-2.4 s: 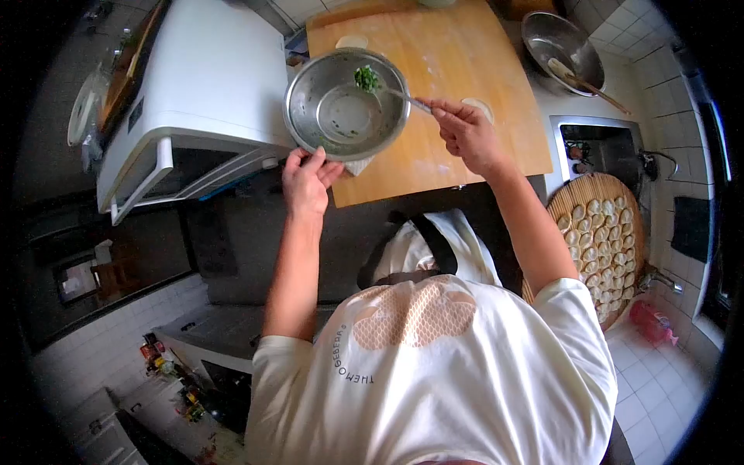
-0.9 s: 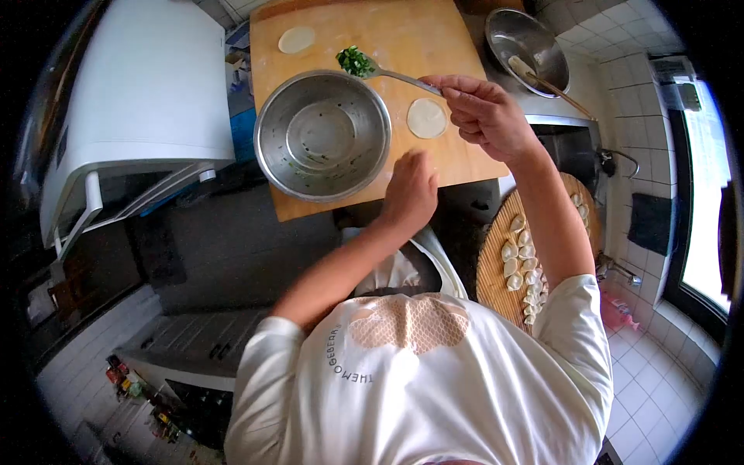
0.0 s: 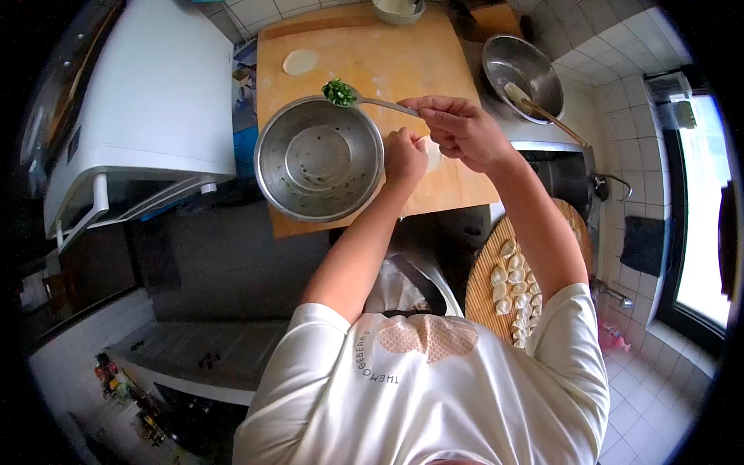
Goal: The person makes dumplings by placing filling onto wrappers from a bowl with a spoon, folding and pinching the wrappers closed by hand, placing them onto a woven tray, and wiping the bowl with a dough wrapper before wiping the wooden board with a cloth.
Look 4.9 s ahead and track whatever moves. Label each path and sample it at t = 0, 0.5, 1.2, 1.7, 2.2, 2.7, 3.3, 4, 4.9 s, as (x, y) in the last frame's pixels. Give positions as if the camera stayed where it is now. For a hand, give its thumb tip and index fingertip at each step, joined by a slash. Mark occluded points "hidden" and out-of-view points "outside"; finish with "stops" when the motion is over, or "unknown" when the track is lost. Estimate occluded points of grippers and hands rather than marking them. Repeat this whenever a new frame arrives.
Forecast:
metal spoon: (377, 102) (370, 106) (362, 103) (353, 122) (344, 106) (340, 130) (330, 151) (331, 144) (320, 195)
round dough wrapper: (300, 62) (300, 62) (300, 62) (310, 64) (254, 56) (298, 133) (292, 145) (275, 147) (271, 169)
round dough wrapper: (429, 153) (445, 183) (438, 156) stops
left hand: (422, 143)/(414, 140) (446, 179)/(446, 168) (274, 62)/(276, 66) (305, 55)/(298, 57) (246, 58)/(253, 52) (296, 155)/(299, 116) (289, 168)/(289, 133) (266, 170)/(276, 133) (237, 159)/(269, 139)
right hand: (425, 112)/(404, 109) (419, 116)/(397, 112) (411, 114)/(395, 115) (399, 139)/(383, 138) (399, 123)/(380, 125) (384, 149)/(374, 135) (393, 181)/(366, 162) (394, 161)/(369, 150) (362, 201)/(340, 184)

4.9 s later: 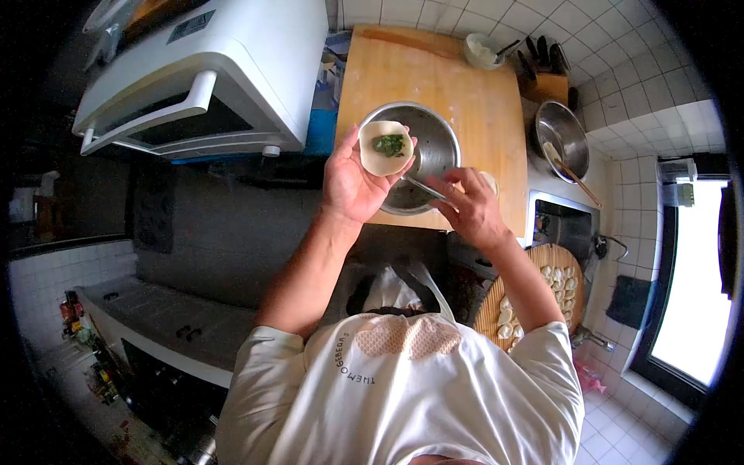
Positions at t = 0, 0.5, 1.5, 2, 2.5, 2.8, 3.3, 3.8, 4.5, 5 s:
round dough wrapper: (385, 148) (392, 150) (416, 174) (413, 178) (415, 182) (415, 184) (423, 213) (432, 197) (449, 210) hidden
left hand: (353, 127)/(389, 122) (390, 160)/(400, 141) (420, 180)/(418, 164) (418, 179)/(415, 166) (416, 170)/(418, 172) (410, 165)/(415, 173) (419, 187)/(417, 198) (420, 166)/(439, 196) (420, 152)/(455, 178) (461, 179)/(467, 190)
right hand: (442, 202)/(430, 182) (405, 168)/(401, 156) (427, 196)/(398, 147) (426, 174)/(407, 151) (427, 172)/(399, 147) (420, 164)/(392, 152) (428, 190)/(396, 183) (444, 200)/(428, 158) (447, 216)/(447, 200) (459, 234)/(458, 224)

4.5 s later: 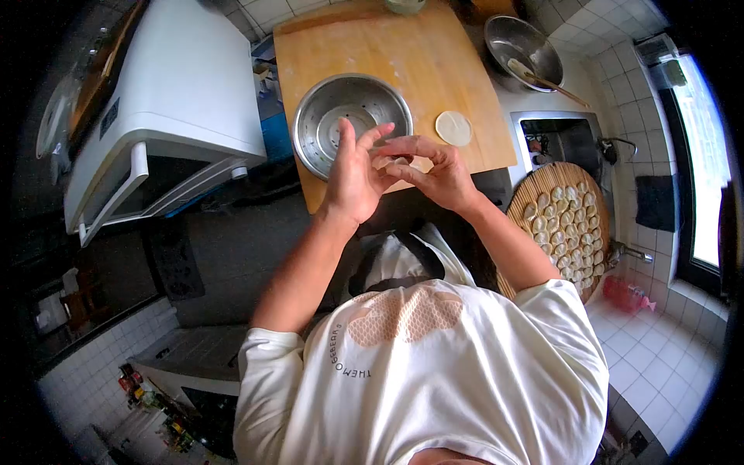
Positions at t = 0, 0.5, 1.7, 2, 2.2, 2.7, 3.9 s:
round dough wrapper: (395, 164) hidden (547, 252) hidden hidden hidden hidden
round dough wrapper: (453, 128) (453, 128) (453, 128) (453, 128) (451, 129) (430, 105) (334, 94)
left hand: (338, 121)/(394, 129) (386, 129)/(416, 136) (412, 145)/(417, 132) (312, 138)/(304, 121) (279, 155)/(274, 145) (294, 138)/(295, 131) (300, 126)/(306, 110)
right hand: (393, 172)/(388, 155) (420, 184)/(414, 175) (546, 247)/(550, 244) (470, 126)/(476, 113) (463, 129)/(469, 131) (451, 100)/(446, 102) (327, 98)/(329, 98)

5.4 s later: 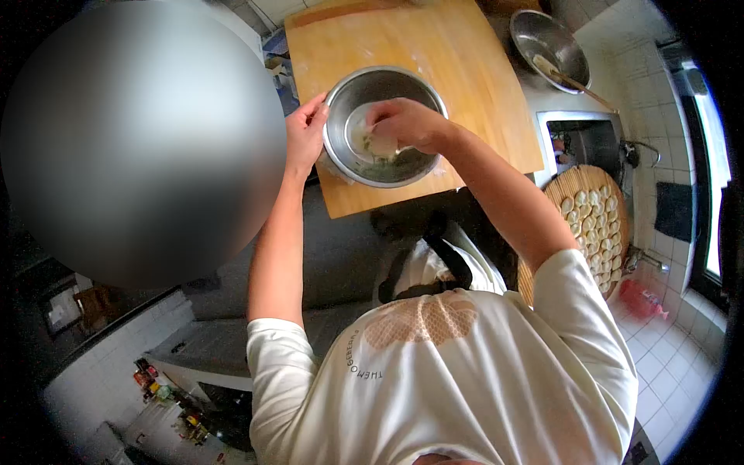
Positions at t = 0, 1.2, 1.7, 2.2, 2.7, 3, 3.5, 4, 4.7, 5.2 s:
metal spoon: hidden (400, 114) (360, 120) (361, 136) (368, 151) (369, 156) (335, 156) (355, 149) (343, 154) (318, 149)
round dough wrapper: (381, 142) (490, 112) (422, 129) (401, 130) (398, 131) (398, 131) (408, 114) (387, 133) (391, 130) (404, 122)
left hand: (326, 106)/(325, 95) (403, 114)/(401, 109) (323, 164)/(323, 162) (351, 188)/(349, 186) (358, 191)/(359, 186) (363, 193)/(373, 198) (339, 201)/(345, 196) (341, 185)/(339, 165) (330, 188)/(327, 175) (325, 193)/(345, 189)
right hand: (374, 141)/(370, 142) (505, 105)/(489, 96) (436, 114)/(419, 111) (414, 115)/(398, 110) (412, 116)/(393, 112) (411, 119)/(392, 113) (428, 102)/(409, 97) (403, 118)/(388, 117) (412, 116)/(392, 111) (422, 109)/(402, 103)

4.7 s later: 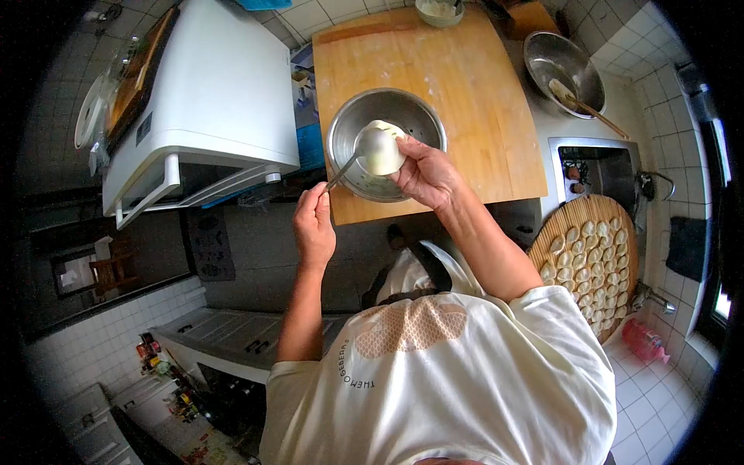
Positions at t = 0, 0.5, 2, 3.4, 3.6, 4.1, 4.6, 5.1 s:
metal spoon: (346, 166) (323, 160) (323, 167) (339, 175) (331, 162) (385, 156) (569, 75) hidden
round dough wrapper: (381, 148) (394, 140) (388, 149) (402, 129) (418, 120) (454, 126) (569, 158) (591, 188)
left hand: (325, 195)/(326, 183) (318, 199)/(338, 197) (309, 200)/(303, 186) (303, 200)/(311, 178) (303, 193)/(305, 177) (351, 166)/(362, 160) (540, 83)/(555, 74) (562, 93)/(561, 91)
right hand: (403, 135)/(385, 130) (413, 129)/(395, 123) (400, 135)/(387, 129) (421, 120)/(404, 115) (437, 112)/(420, 106) (477, 118)/(459, 107) (589, 165)/(578, 146) (606, 197)/(599, 179)

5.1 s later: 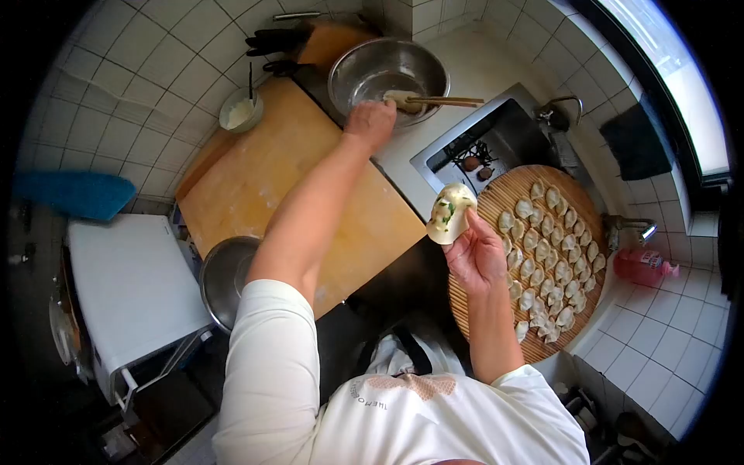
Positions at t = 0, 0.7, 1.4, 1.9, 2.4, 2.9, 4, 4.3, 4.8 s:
steel mixing bowl with green filling residue: (238, 282) (238, 282) (242, 293) (251, 292) (252, 286) (251, 284) stops
round dough wrapper: (450, 213) (447, 211) (261, 280) (273, 263) (259, 291) (258, 301) (252, 293) (244, 251) (258, 248)
left hand: (385, 112)/(384, 110) (394, 123)/(389, 109) (243, 331)/(247, 329) (241, 331)/(241, 329) (243, 328)/(244, 327) (239, 326)/(241, 326) (239, 326)/(238, 323) (238, 322)/(238, 321) (234, 319)/(235, 319)
right hand: (474, 211)/(457, 193) (471, 208)/(451, 194) (263, 269)/(256, 265) (271, 257)/(267, 255) (260, 287)/(255, 283) (261, 300)/(255, 296) (257, 290)/(254, 286) (248, 262)/(243, 257) (255, 245)/(252, 240)

